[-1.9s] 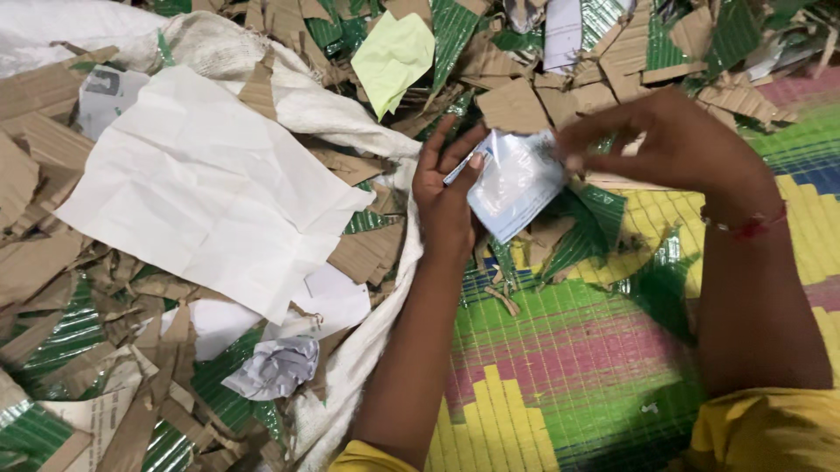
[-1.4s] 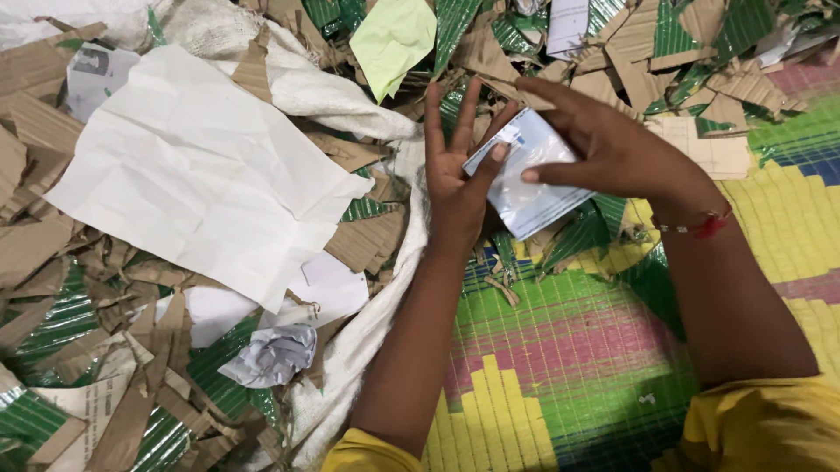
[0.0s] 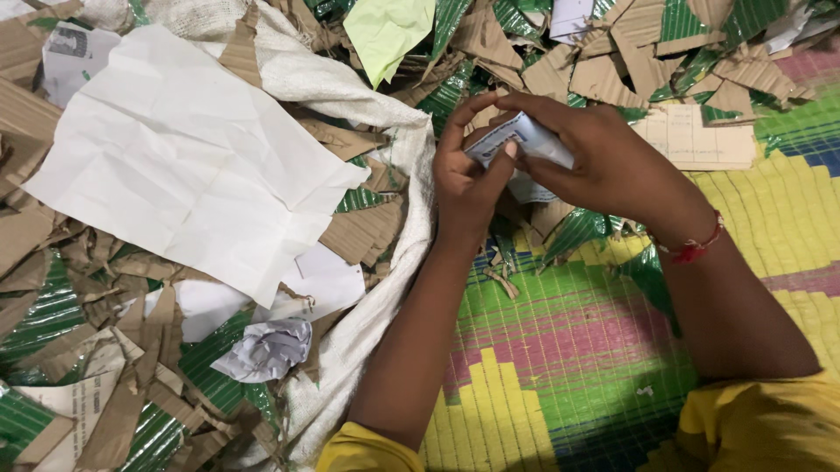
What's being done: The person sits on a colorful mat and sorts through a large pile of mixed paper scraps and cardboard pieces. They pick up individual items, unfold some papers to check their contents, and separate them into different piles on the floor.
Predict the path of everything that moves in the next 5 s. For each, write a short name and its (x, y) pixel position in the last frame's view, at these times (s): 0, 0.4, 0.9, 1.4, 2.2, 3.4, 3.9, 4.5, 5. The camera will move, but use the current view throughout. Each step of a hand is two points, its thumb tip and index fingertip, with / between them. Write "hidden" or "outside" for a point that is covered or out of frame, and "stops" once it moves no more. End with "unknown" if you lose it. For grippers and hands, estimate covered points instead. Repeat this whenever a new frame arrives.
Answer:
light blue printed plastic packet: (522, 151) (556, 138) (753, 106) (680, 105) (588, 182) (581, 163) (235, 167) (380, 174) (380, 174)
beige printed card sheet: (693, 138) (693, 138) (693, 138) (693, 138) (693, 138) (693, 138) (693, 138) (693, 138) (660, 174)
bunch of mostly brown cardboard scraps: hidden hidden (538, 109) (543, 111) (535, 98) (535, 70) (204, 84) (118, 194) (118, 194)
left hand: (513, 146)/(487, 95) (494, 153)/(460, 90) (526, 179)/(497, 123) (553, 245)/(494, 121) (553, 215)/(573, 115) (477, 179)/(514, 135) (187, 205)/(160, 189) (83, 271)/(53, 254) (405, 177)/(396, 111)
right hand: (523, 165)/(497, 95) (556, 143)/(545, 65) (774, 68)/(809, 28) (667, 58)/(742, 8) (570, 202)/(568, 111) (678, 156)/(592, 83) (653, 135)/(558, 88) (600, 169)/(564, 105) (608, 148)/(583, 99)

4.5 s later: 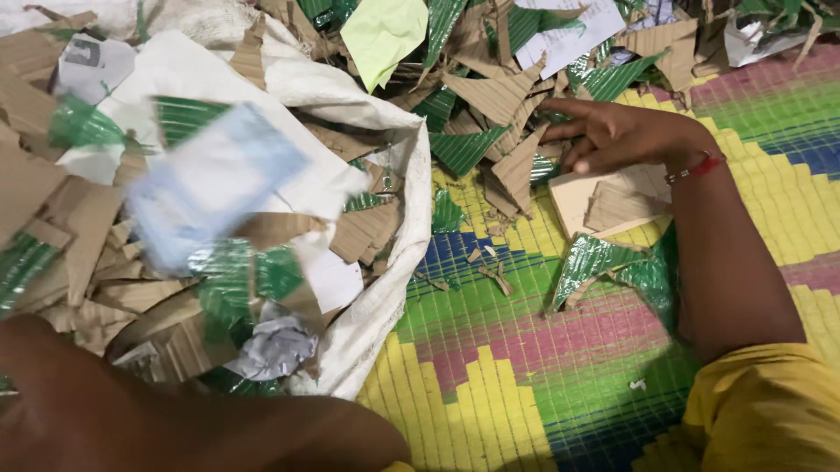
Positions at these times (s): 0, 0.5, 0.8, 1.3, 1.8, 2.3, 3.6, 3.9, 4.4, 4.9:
beige printed card sheet: (604, 197) (622, 176) (591, 168) (517, 129) (153, 288) stops
left hand: (66, 292)/(36, 277) (374, 187)/(361, 123) (511, 193)/(499, 153) (443, 162)/(453, 156) (184, 163)/(181, 173) (230, 154)/(244, 87) (538, 288)/(491, 165) (589, 311)/(543, 176) (533, 168)/(466, 117) (535, 168)/(463, 112)
right hand: (580, 167)/(543, 104) (586, 146)/(559, 99) (596, 108)/(599, 80) (601, 69)/(590, 32) (565, 95)/(551, 84) (553, 129)/(542, 93) (594, 197)/(565, 103) (588, 187)/(598, 95) (660, 194)/(676, 72) (608, 216)/(678, 113)

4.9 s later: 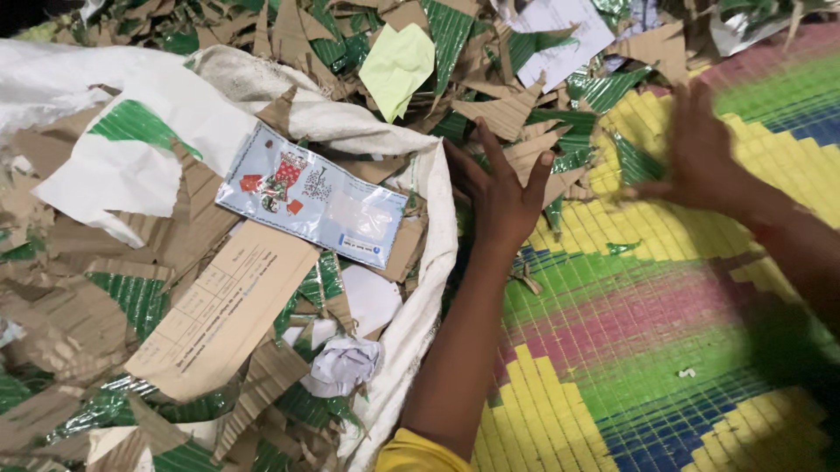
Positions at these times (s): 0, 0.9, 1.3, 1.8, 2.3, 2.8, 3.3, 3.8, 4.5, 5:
folded white printed paper: (562, 39) (568, 31) (543, 52) (519, 78) (516, 87) (514, 85) (517, 79) (517, 82) (534, 88) (420, 136)
left hand: (552, 158)/(477, 118) (490, 124)/(431, 112) (496, 135)/(450, 111) (480, 128)/(487, 121) (485, 130)/(495, 125) (481, 130)/(489, 123) (480, 130)/(488, 118) (482, 131)/(494, 123) (477, 132)/(493, 126) (460, 164)/(451, 151)
right hand: (631, 198)/(683, 90) outside/(667, 17) (596, 19)/outside (552, 48)/(562, 15) (546, 55)/(550, 28) (543, 50)/(541, 24) (568, 23)/(549, 23) outside/(622, 14) (566, 40)/(557, 28) (493, 112)/(479, 95)

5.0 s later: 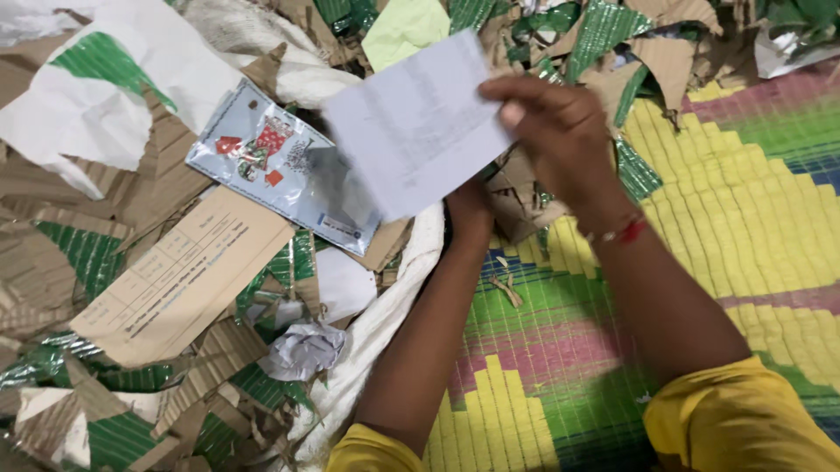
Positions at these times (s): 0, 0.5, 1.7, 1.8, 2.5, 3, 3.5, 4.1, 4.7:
folded white printed paper: (420, 125) (323, 256) stops
bunch of mostly green laminated scraps: hidden (530, 146) (536, 152) (533, 132) outside (61, 277) stops
left hand: (462, 152)/(456, 137) (512, 154)/(445, 117) (526, 179)/(512, 97) (524, 178)/(524, 95) outside (79, 289)/outside (607, 252)/(567, 101) (541, 150)/(458, 103) (509, 135)/(441, 102)
right hand: (502, 114)/(491, 92) (545, 88)/(555, 52) (518, 143)/(524, 119) (534, 138)/(546, 76) (514, 123)/(517, 89) (518, 135)/(519, 102) (525, 136)/(519, 113) (564, 70)/(614, 4) (645, 115)/(648, 26)

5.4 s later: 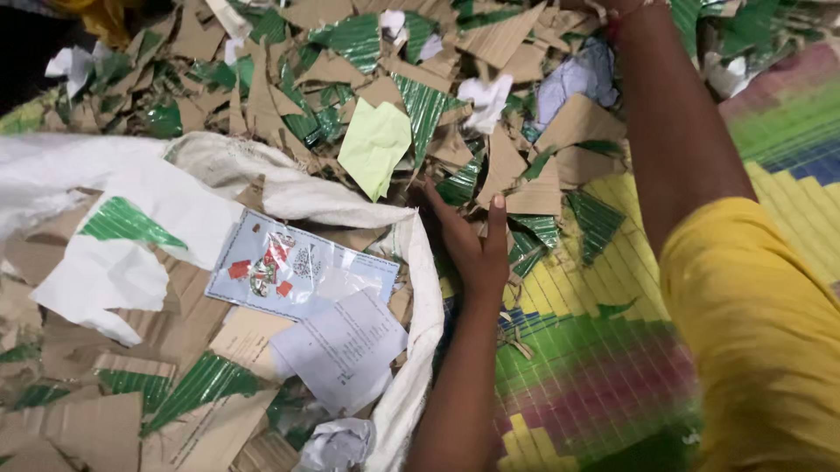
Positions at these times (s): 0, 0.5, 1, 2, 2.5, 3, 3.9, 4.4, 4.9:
bunch of cardboard scraps with crumpled lavender paper: (567, 98) (523, 173) (519, 197) (469, 182) (441, 198) (398, 196) (63, 395) (117, 362) (117, 362)
left hand: (500, 201)/(431, 179) (488, 188)/(421, 173) (485, 187)/(423, 171) (462, 209)/(411, 186) (446, 214)/(419, 189) (394, 232)/(340, 214) (49, 437)/(4, 438) (89, 427)/outside (615, 388)/(531, 250)

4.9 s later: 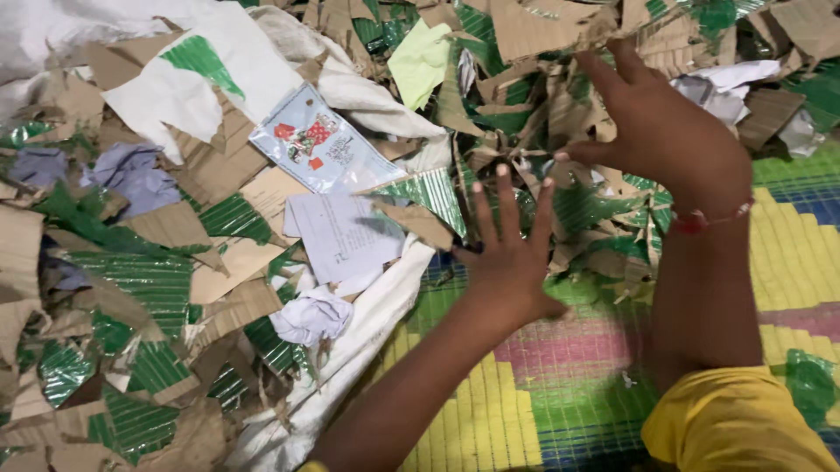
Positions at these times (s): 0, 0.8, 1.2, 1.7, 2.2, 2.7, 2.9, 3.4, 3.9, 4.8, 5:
bunch of small green and brown scraps: (558, 203) (570, 181) (571, 182) (570, 186) (567, 186) (554, 178) (557, 170) (558, 170) (548, 185) (528, 187) (530, 187)
left hand: (575, 317)/(542, 186) (602, 249)/(546, 163) (598, 255)/(546, 164) (599, 250)/(543, 163) (597, 244)/(531, 158) (576, 213)/(516, 139) (575, 217)/(545, 148) (583, 211)/(528, 139) (574, 208)/(532, 148) (548, 193)/(535, 181) (547, 191)/(529, 182)
right hand: (572, 158)/(583, 49) (528, 158)/(518, 89) (529, 158)/(523, 90) (525, 159)/(522, 90) (527, 158)/(522, 89) (541, 165)/(525, 131) (558, 135)/(531, 103) (570, 129)/(587, 63) (561, 159)/(539, 137) (559, 168)/(531, 110) (588, 206)/(556, 81)

